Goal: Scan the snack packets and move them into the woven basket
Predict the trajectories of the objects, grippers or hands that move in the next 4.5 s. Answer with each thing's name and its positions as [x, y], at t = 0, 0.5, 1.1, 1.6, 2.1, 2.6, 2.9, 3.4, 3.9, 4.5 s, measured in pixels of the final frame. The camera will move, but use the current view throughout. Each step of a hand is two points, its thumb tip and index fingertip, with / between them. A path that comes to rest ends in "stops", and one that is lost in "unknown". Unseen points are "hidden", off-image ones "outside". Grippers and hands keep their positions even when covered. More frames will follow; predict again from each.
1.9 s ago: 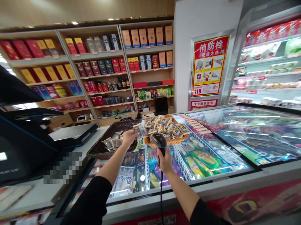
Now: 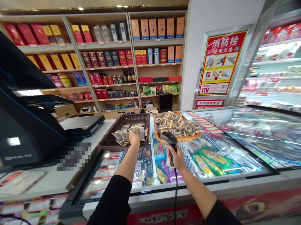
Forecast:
black handheld barcode scanner: [171, 142] [178, 141] [181, 139] [176, 140] [163, 144] [162, 143] [162, 143] [173, 142] [179, 141] [193, 137]
small snack packet: hidden hidden hidden hidden [148, 128] [148, 129] [148, 129] [140, 130] [141, 129] hidden
left hand: [139, 132]/[137, 129] [150, 130]/[153, 128] [170, 134]/[164, 128] unknown
right hand: [169, 146]/[170, 149] [176, 143]/[175, 147] [180, 140]/[178, 146] [174, 143]/[173, 148] [162, 150]/[161, 151] [162, 150]/[162, 152] [162, 150]/[161, 151] [171, 146]/[171, 149] [177, 143]/[176, 148] [192, 138]/[190, 144]

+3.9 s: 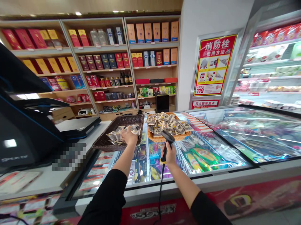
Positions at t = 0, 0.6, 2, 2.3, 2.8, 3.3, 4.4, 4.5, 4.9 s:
black handheld barcode scanner: [168, 140] [182, 136] [157, 140] [158, 140] [166, 140] [177, 135] [167, 137] [160, 139] [156, 140]
small snack packet: hidden hidden [148, 130] [145, 128] [133, 129] hidden hidden hidden hidden
left hand: [135, 133]/[132, 127] [168, 130]/[170, 126] [144, 134]/[145, 131] [142, 131]/[141, 129] [132, 133]/[129, 128] [148, 129]/[151, 125] [146, 127]/[145, 126] [144, 128]/[142, 127] [143, 129]/[142, 127]
right hand: [167, 141]/[166, 146] [181, 137]/[180, 142] [156, 144]/[155, 147] [157, 144]/[156, 146] [165, 142]/[163, 146] [176, 136]/[174, 141] [165, 141]/[165, 146] [159, 144]/[160, 148] [155, 147]/[156, 150]

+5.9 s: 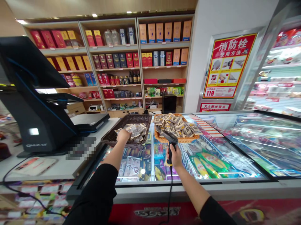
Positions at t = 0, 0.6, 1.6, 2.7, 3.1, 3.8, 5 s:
black handheld barcode scanner: [171, 141] [184, 137] [177, 138] [162, 141] [169, 141] [201, 139] [172, 139]
small snack packet: hidden hidden [157, 122] [149, 125] [118, 133] hidden hidden
left hand: [131, 133]/[130, 135] [162, 129]/[164, 127] [157, 125]/[156, 127] [149, 129]/[149, 128] [127, 133]/[126, 132] [182, 131]/[187, 128] [155, 129]/[152, 127]
right hand: [170, 144]/[169, 148] [182, 137]/[181, 143] [175, 141]/[176, 146] [160, 146]/[161, 150] [168, 144]/[167, 148] [200, 140]/[198, 144] [171, 142]/[171, 148]

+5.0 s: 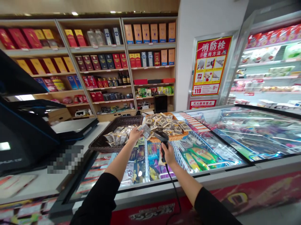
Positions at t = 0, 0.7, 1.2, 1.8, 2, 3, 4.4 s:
black handheld barcode scanner: [163, 139] [157, 140] [154, 137] [155, 138] [157, 140] [196, 133] [152, 141]
small snack packet: [145, 130] [143, 129] [142, 128] [142, 129] [138, 127] hidden hidden
left hand: [146, 130]/[143, 128] [142, 131]/[140, 128] [142, 131]/[140, 128] [142, 131]/[140, 129] [136, 130]/[135, 127] [163, 128]/[166, 127] [134, 131]/[132, 128]
right hand: [162, 142]/[162, 148] [156, 146]/[157, 150] [153, 143]/[153, 145] [154, 144]/[154, 148] [157, 145]/[157, 150] [194, 135]/[193, 139] [151, 147]/[152, 151]

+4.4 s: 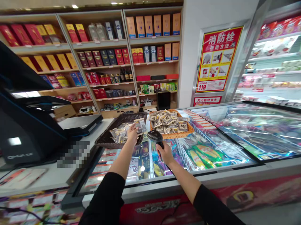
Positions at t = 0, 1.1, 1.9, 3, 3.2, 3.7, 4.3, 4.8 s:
black handheld barcode scanner: [157, 138] [167, 139] [170, 140] [147, 135] [148, 135] [149, 135] [149, 134] [163, 129]
left hand: [139, 127]/[136, 124] [141, 130]/[146, 125] [167, 120]/[166, 119] [137, 125]/[136, 124] [137, 125]/[137, 124] [137, 125]/[137, 124] [132, 125]/[131, 122] [147, 123]/[151, 118]
right hand: [156, 144]/[157, 147] [166, 141]/[166, 145] [170, 142]/[166, 147] [145, 139]/[147, 144] [146, 140]/[148, 145] [147, 139]/[148, 144] [148, 138]/[150, 143] [162, 132]/[162, 136]

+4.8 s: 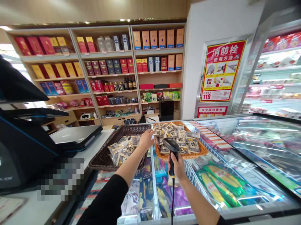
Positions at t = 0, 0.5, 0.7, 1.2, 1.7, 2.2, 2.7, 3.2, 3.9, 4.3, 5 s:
black handheld barcode scanner: [172, 149] [176, 148] [165, 151] [152, 151] [152, 153] [157, 152] [183, 147] [183, 146] [155, 150] [155, 151] [188, 148]
small snack packet: hidden [151, 129] [140, 136] [136, 136] [138, 139] [136, 141] hidden hidden hidden hidden hidden
left hand: [152, 139]/[156, 132] [153, 131]/[152, 131] [144, 136]/[142, 136] [138, 137]/[137, 138] [139, 140]/[138, 138] [134, 144]/[135, 137] [167, 137]/[166, 134] unknown
right hand: [172, 152]/[171, 157] [174, 151]/[173, 157] [163, 157]/[164, 162] [151, 157]/[153, 161] [152, 160]/[154, 165] [157, 158]/[157, 161] [182, 148]/[181, 150] [182, 147]/[181, 151] [154, 156]/[155, 157] [153, 159]/[154, 157] [186, 149]/[184, 151]

